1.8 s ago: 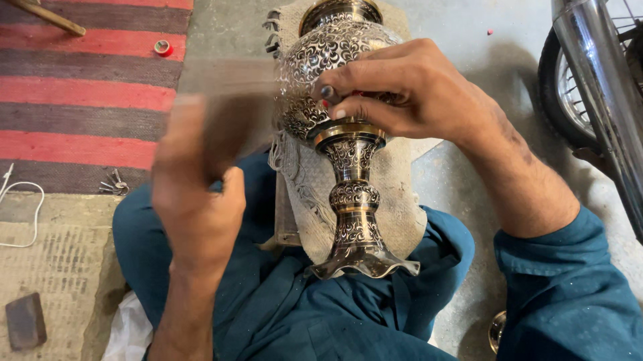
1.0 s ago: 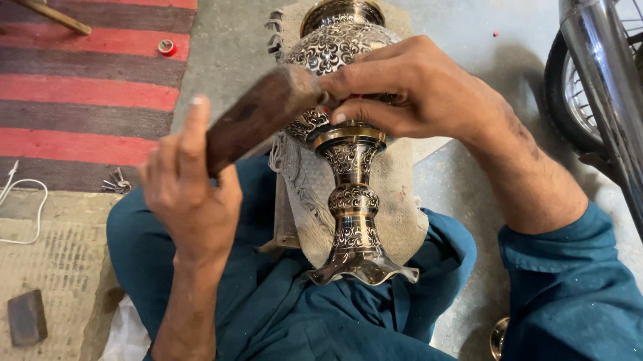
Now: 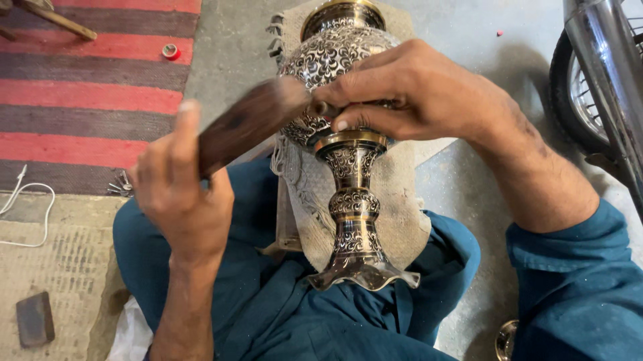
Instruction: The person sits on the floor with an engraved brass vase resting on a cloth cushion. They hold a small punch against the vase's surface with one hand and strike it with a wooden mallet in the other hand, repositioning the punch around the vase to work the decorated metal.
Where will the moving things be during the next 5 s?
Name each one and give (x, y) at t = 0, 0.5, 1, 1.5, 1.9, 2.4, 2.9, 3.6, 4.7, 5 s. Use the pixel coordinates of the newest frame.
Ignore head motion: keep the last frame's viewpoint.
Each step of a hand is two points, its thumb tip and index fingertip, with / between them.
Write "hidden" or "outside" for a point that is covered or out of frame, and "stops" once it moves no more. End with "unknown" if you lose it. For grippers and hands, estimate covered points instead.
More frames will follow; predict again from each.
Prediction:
dark wooden mallet: (246, 125) (199, 160) (199, 142) (191, 137) (227, 129) (195, 139) (207, 139) (229, 244) (263, 220) (248, 205)
small metal punch: (321, 107) (319, 91) (321, 103) (317, 103) (314, 102) (313, 101) (369, 54) (429, 203) (352, 94) (338, 98)
left hand: (208, 155)/(183, 116) (269, 191)/(236, 160) (232, 184)/(183, 140) (210, 162)/(154, 118) (210, 160)/(164, 114) (205, 166)/(179, 117) (219, 187)/(190, 138) (365, 323)/(358, 264) (266, 240)/(250, 208) (258, 247)/(243, 217)
right hand: (344, 129)/(320, 98) (331, 118)/(316, 84) (336, 122)/(317, 94) (330, 123)/(312, 92) (332, 123)/(312, 92) (329, 121)/(308, 91) (366, 66)/(363, 51) (436, 212)/(434, 188) (347, 116)/(340, 91) (334, 114)/(329, 91)

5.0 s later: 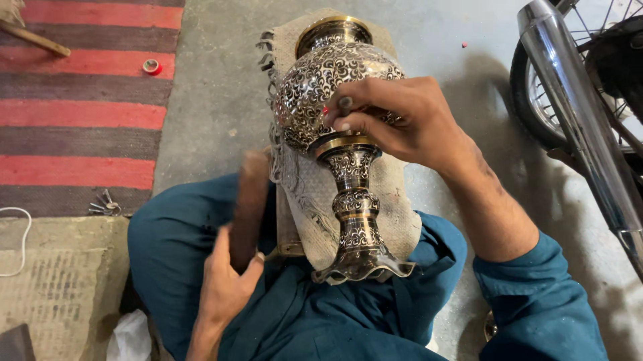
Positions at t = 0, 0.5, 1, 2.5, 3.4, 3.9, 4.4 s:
dark wooden mallet: (248, 213) (255, 136) (270, 123) (260, 122) (253, 121) (177, 168) (212, 140)
small metal punch: (344, 105) (344, 106) hidden hidden hidden (396, 75) (355, 90)
left hand: (260, 254)/(243, 225) (230, 191)/(207, 130) (218, 155)/(217, 100) (209, 145)/(198, 96) (203, 149)/(193, 92) (248, 196)/(210, 158) (248, 193)/(216, 158)
right hand: (339, 121)/(335, 100) (338, 123)/(334, 101) (340, 123)/(337, 111) (336, 121)/(329, 106) (337, 121)/(331, 101) (376, 85)/(378, 65) (342, 99)/(343, 80)

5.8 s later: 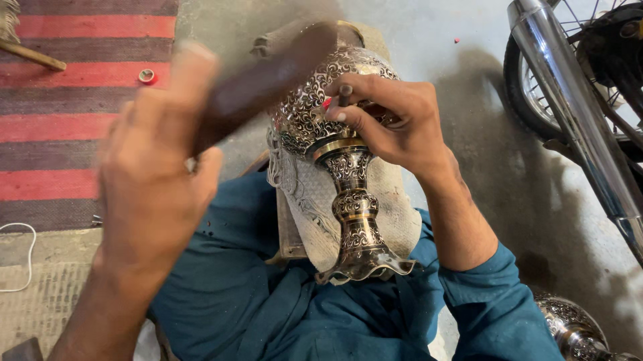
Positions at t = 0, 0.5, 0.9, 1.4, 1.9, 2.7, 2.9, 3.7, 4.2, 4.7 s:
dark wooden mallet: (251, 90) (252, 102) (225, 81) (253, 86) (237, 74) (256, 113) (286, 94) (328, 79) (329, 88) (294, 111)
small metal punch: (344, 96) (346, 92) (348, 89) (345, 91) (344, 91) (372, 106) (372, 105) (369, 104) hidden hidden
left hand: (207, 148)/(201, 65) (187, 134)/(206, 65) (204, 149)/(179, 85) (194, 127)/(194, 53) (199, 126)/(193, 46) (238, 177)/(221, 100) (224, 148)/(234, 69) (240, 121)/(270, 36) (248, 131)/(265, 47) (223, 112)/(260, 63)
right hand: (338, 110)/(335, 87) (335, 113)/(334, 96) (339, 105)/(336, 83) (340, 104)/(336, 85) (339, 105)/(334, 82) (357, 112)/(358, 98) (357, 111)/(358, 95) (354, 111)/(362, 109) (355, 115)/(367, 111) (357, 120)/(358, 108)

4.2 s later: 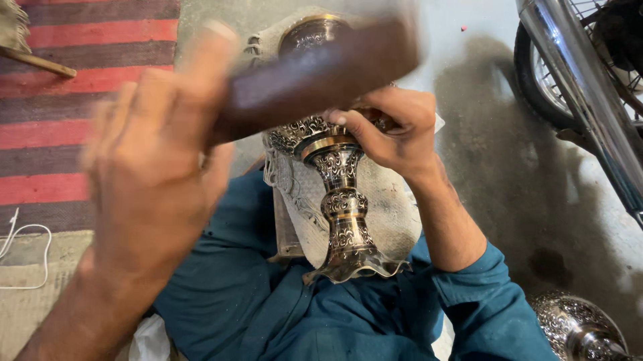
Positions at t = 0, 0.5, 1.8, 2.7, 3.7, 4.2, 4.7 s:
dark wooden mallet: (296, 85) (265, 110) (249, 105) (211, 127) (183, 131) (247, 137) (221, 142)
small metal punch: hidden hidden (333, 112) hidden (317, 119) hidden hidden
left hand: (217, 133)/(217, 45) (192, 114)/(220, 62) (179, 144)/(179, 74) (159, 136)/(162, 78) (175, 175)/(122, 121) (169, 165)/(176, 114) (158, 162)/(163, 116)
right hand: (339, 111)/(353, 107) (342, 116)/(342, 104) (324, 123)/(329, 117) (314, 127)/(306, 103) (308, 133)/(304, 114) (317, 137)/(313, 128) (313, 140)/(308, 132)

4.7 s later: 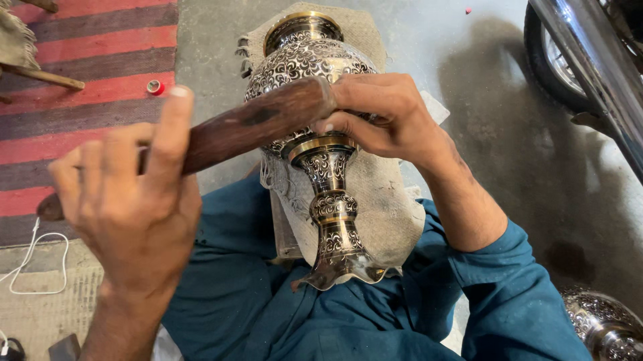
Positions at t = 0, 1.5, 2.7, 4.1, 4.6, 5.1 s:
dark wooden mallet: (231, 130) (188, 123) (204, 262) (138, 141) outside outside
small metal punch: hidden (305, 114) (385, 199) (310, 55) stops
engraved brass vase: (321, 141) (321, 141) (298, 134) (302, 129) stops
left hand: (171, 155)/(172, 103) (158, 154)/(147, 110) (304, 283)/(287, 245) (192, 197)/(166, 158) (150, 96)/outside (130, 71)/outside
right hand: (324, 125)/(318, 117) (309, 128)/(292, 108) (379, 212)/(380, 183) (300, 76)/(294, 50) (305, 80)/(299, 54) (306, 80)/(303, 53)

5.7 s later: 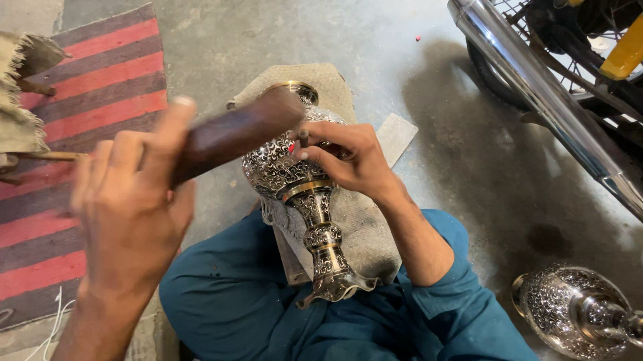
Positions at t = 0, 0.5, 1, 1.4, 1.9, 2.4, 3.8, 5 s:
dark wooden mallet: (229, 135) (197, 134) (214, 138) (224, 143) (218, 115) (202, 95) (240, 293) (258, 263)
small metal punch: (303, 139) (304, 140) (307, 135) (305, 139) (304, 135) (304, 135) (365, 213) (298, 151)
engraved brass vase: (304, 183) (304, 183) (304, 183) (304, 183) (304, 183) (304, 183) (296, 181) (287, 185)
left hand: (193, 174)/(183, 110) (170, 164)/(188, 113) (195, 193)/(179, 125) (187, 181)/(198, 102) (195, 160)/(185, 88) (186, 160)/(186, 88) (362, 293)/(362, 269) (262, 294)/(252, 278)
right hand: (302, 151)/(295, 133) (303, 152)/(294, 131) (303, 149)/(298, 128) (302, 151)/(297, 134) (301, 149)/(297, 132) (302, 147)/(294, 128) (372, 214)/(368, 202) (294, 165)/(293, 142)

